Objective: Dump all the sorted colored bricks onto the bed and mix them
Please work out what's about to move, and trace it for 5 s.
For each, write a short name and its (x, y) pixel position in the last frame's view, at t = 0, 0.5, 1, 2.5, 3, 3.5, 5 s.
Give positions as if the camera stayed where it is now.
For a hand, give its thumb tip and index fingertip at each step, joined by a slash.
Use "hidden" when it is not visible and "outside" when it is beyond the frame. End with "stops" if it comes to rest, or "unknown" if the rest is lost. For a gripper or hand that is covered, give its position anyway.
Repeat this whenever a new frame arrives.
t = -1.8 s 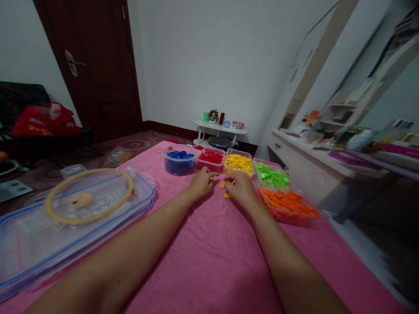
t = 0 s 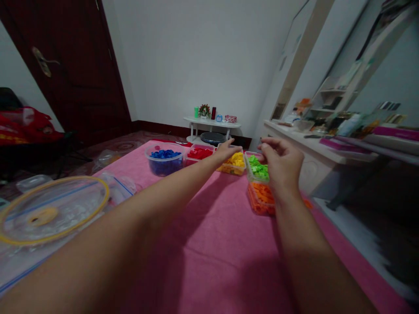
round yellow-rimmed lid: (52, 210) (52, 210) (52, 210) (52, 210) (60, 209) (61, 136) (150, 165)
clear box of orange bricks: (268, 199) (268, 199) (268, 199) hidden hidden (209, 183) (209, 183)
left hand: (242, 152)/(236, 144) (228, 201)/(227, 185) (228, 200)/(228, 184) (203, 240)/(203, 230) (47, 177)/(41, 171) (39, 111)/(36, 110) (125, 184)/(142, 179)
right hand: (265, 145)/(262, 140) (220, 183)/(216, 178) (221, 183)/(218, 180) unknown

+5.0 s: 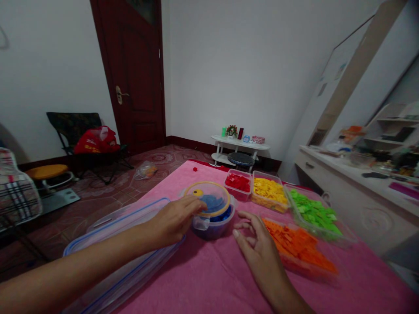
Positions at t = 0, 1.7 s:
left hand: (191, 216)/(205, 214) (198, 197)/(194, 198)
right hand: (239, 230)/(237, 214) (232, 211)/(230, 203)

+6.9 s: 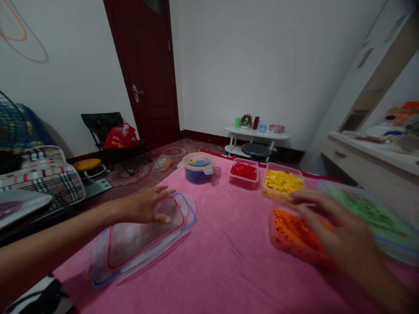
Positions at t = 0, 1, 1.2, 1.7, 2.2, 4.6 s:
pink-rimmed square lid: (145, 231) (238, 166) (258, 162) (245, 156) (246, 164) (245, 169)
blue-rimmed lid with printed text: (145, 246) (145, 246) (145, 246) (145, 246) (145, 246) (179, 245)
left hand: (166, 214)/(174, 190) (196, 161)/(204, 168) (223, 166)/(229, 172) (235, 157)/(237, 155) (240, 165)/(236, 163) (193, 299)/(207, 297)
right hand: (278, 219)/(274, 208) (260, 180)/(261, 174) (277, 163)/(274, 163) (272, 191)/(278, 183) (237, 233)/(237, 209) (199, 245)/(187, 227)

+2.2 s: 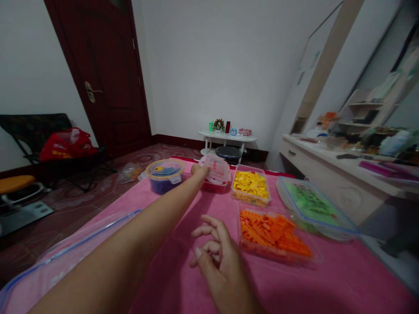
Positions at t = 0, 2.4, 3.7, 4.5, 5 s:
blue-rimmed lid with printed text: (72, 257) (121, 287) (159, 292) stops
left hand: (209, 169)/(205, 167) outside (240, 213)/(240, 211) (245, 208)/(243, 214) (248, 234)/(240, 248)
right hand: (198, 251)/(200, 221) (154, 277)/(139, 256) (312, 248)/(291, 240) (279, 195)/(270, 190) (264, 209)/(257, 205)

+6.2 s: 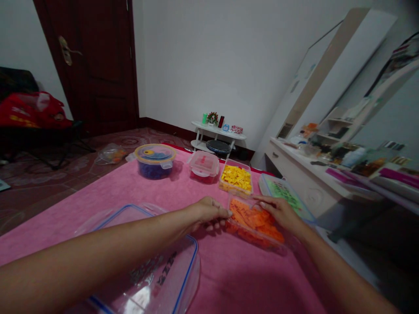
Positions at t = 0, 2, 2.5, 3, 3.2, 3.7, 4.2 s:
blue-rimmed lid with printed text: (147, 263) (261, 157) (238, 168) (237, 170) stops
left hand: (234, 214)/(227, 223) (206, 204)/(205, 202) (210, 224)/(213, 220) (209, 225)/(213, 223) (208, 226)/(213, 225) (207, 226)/(213, 227) (210, 227)/(214, 229)
right hand: (260, 202)/(251, 197) (279, 172)/(281, 170) (247, 178)/(247, 175) (252, 184)/(250, 182) (250, 186)/(250, 189) (249, 188)/(255, 191) (240, 183)/(239, 179)

